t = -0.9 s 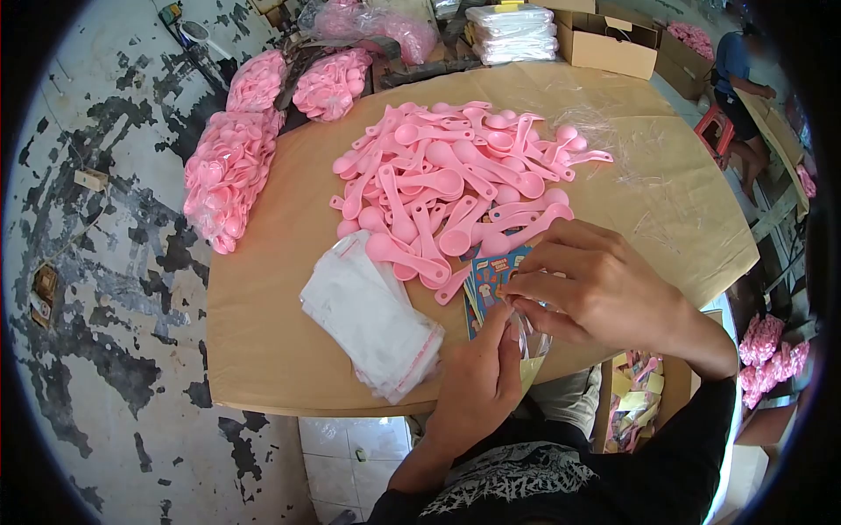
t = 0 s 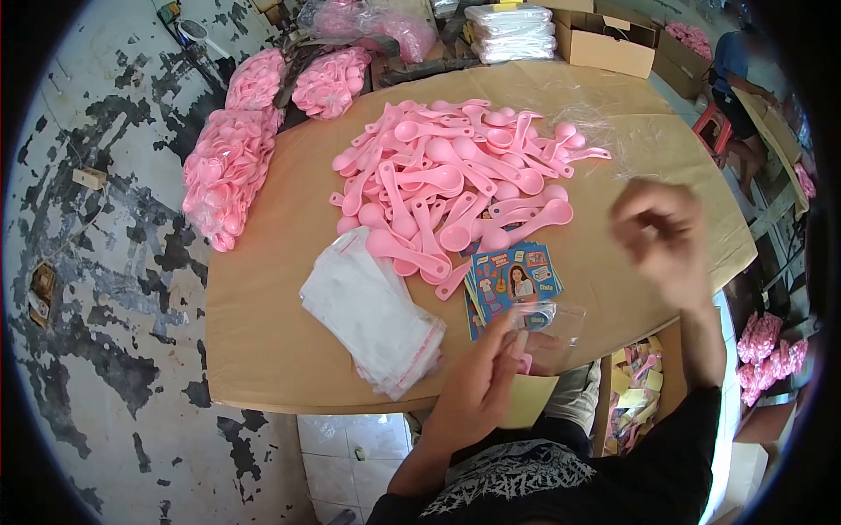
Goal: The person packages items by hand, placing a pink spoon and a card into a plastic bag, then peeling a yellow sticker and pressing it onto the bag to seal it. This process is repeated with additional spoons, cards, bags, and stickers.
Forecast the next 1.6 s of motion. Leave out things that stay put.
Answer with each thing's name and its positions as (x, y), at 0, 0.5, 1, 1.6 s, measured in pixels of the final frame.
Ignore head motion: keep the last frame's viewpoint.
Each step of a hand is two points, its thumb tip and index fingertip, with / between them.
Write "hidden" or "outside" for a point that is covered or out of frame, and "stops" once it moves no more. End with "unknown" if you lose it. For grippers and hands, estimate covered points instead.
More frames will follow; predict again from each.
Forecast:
clear plastic bag with pink spoon and yellow card: (535, 362) (534, 354) (540, 357) (534, 322)
left hand: (521, 348)/(523, 300) (517, 344)/(513, 303) (513, 355)/(515, 312) (502, 313)/(518, 279)
right hand: (615, 247)/(613, 241) (541, 309)/(535, 293) (667, 254)/(663, 246) (640, 248)/(627, 228)

